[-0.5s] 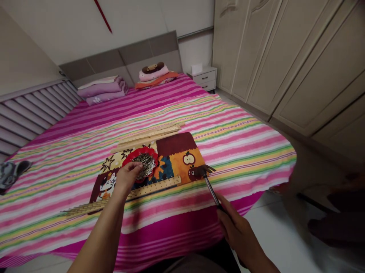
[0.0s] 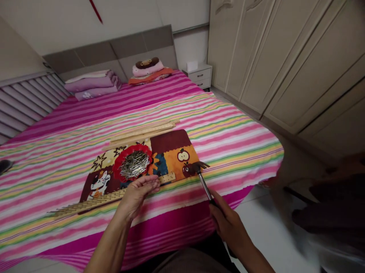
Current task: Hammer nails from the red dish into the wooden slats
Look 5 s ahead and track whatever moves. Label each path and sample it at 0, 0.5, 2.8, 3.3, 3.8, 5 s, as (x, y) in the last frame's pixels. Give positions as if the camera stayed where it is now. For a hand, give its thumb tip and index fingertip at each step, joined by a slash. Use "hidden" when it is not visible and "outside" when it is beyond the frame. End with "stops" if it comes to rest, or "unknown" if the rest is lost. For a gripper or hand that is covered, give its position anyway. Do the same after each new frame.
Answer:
small metal nail: hidden hidden hidden (131, 164) (152, 182) (163, 179)
left hand: (157, 183)/(157, 178) (165, 179)/(163, 178) (135, 172)/(137, 172) (131, 167)/(132, 165) (152, 184)/(151, 181) (164, 180)/(163, 181)

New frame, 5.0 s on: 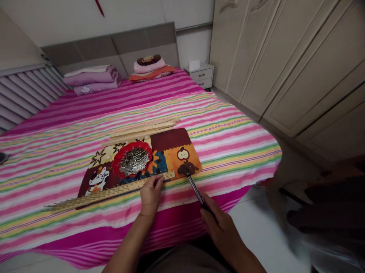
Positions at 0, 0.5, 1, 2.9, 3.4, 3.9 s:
claw hammer with black grip: (197, 192) (175, 194) (195, 189) (198, 192) stops
small metal nail: hidden hidden hidden (128, 215) (134, 225) (153, 181)
left hand: (163, 178)/(162, 178) (162, 179)/(163, 179) (153, 177)/(155, 176) (130, 220)/(129, 224) (133, 238)/(133, 239) (155, 181)/(152, 182)
right hand: (203, 209)/(197, 190) (184, 211)/(175, 192) (201, 205)/(196, 189) (203, 206)/(200, 192) unknown

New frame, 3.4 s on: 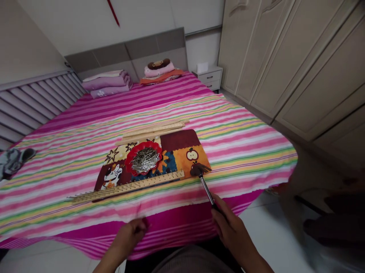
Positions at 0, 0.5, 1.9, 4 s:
claw hammer with black grip: (208, 192) (208, 192) (180, 193) hidden
small metal nail: (145, 221) (164, 179) (165, 179) hidden
left hand: (144, 232)/(144, 234) (165, 179)/(163, 180) (167, 180)/(169, 182) (135, 219)/(136, 222)

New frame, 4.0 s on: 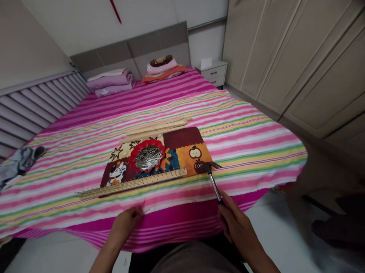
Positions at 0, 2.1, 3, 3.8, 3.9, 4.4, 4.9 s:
claw hammer with black grip: hidden (206, 191) (191, 188) (204, 189) stops
small metal nail: (142, 209) (166, 177) (166, 176) hidden hidden hidden hidden
small metal nail: hidden hidden hidden hidden (147, 163) (147, 181) (159, 177)
left hand: (139, 214)/(140, 217) (167, 177)/(167, 178) (165, 179)/(166, 178) (149, 165)/(150, 167) (147, 163)/(148, 165) (147, 180)/(144, 180) (159, 177)/(158, 178)

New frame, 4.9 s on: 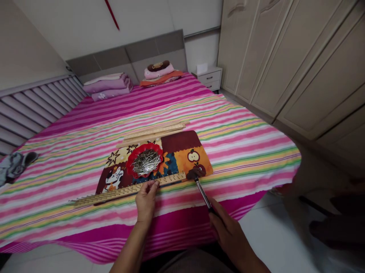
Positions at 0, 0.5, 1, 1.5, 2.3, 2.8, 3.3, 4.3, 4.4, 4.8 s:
claw hammer with black grip: (204, 196) (188, 198) (172, 196) (204, 191) (203, 193) (203, 196) (202, 197) (201, 196) (201, 196) (196, 193)
small metal nail: hidden hidden hidden hidden (137, 169) (136, 190) (136, 210) (152, 184) stops
left hand: (157, 182)/(156, 182) (160, 183)/(159, 183) (160, 184)/(160, 185) (140, 173)/(142, 172) (137, 169)/(137, 172) (128, 229)/(126, 235) (139, 212)/(138, 214) (151, 184)/(150, 184) stops
right hand: (210, 212)/(205, 196) (197, 213)/(189, 196) (182, 210)/(173, 194) (210, 207)/(206, 192) (211, 208)/(206, 195) (209, 211)/(204, 196) (208, 212)/(204, 197) (208, 212)/(203, 197) (207, 212)/(203, 197) (203, 209)/(198, 193)

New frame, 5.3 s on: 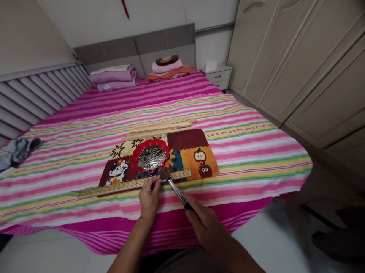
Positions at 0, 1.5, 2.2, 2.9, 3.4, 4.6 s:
claw hammer with black grip: (179, 194) (204, 192) (204, 195) (202, 197) (201, 198) (192, 187)
small metal nail: hidden (148, 159) (142, 177) (149, 183) (152, 181) (148, 181)
left hand: (160, 180)/(159, 180) (149, 160)/(149, 162) (142, 180)/(140, 176) (149, 182)/(146, 181) (152, 180)/(152, 182) (148, 182)/(148, 178)
right hand: (188, 210)/(178, 193) (212, 210)/(206, 194) (211, 213)/(205, 198) (209, 214)/(203, 198) (208, 216)/(201, 198) (199, 203)/(192, 187)

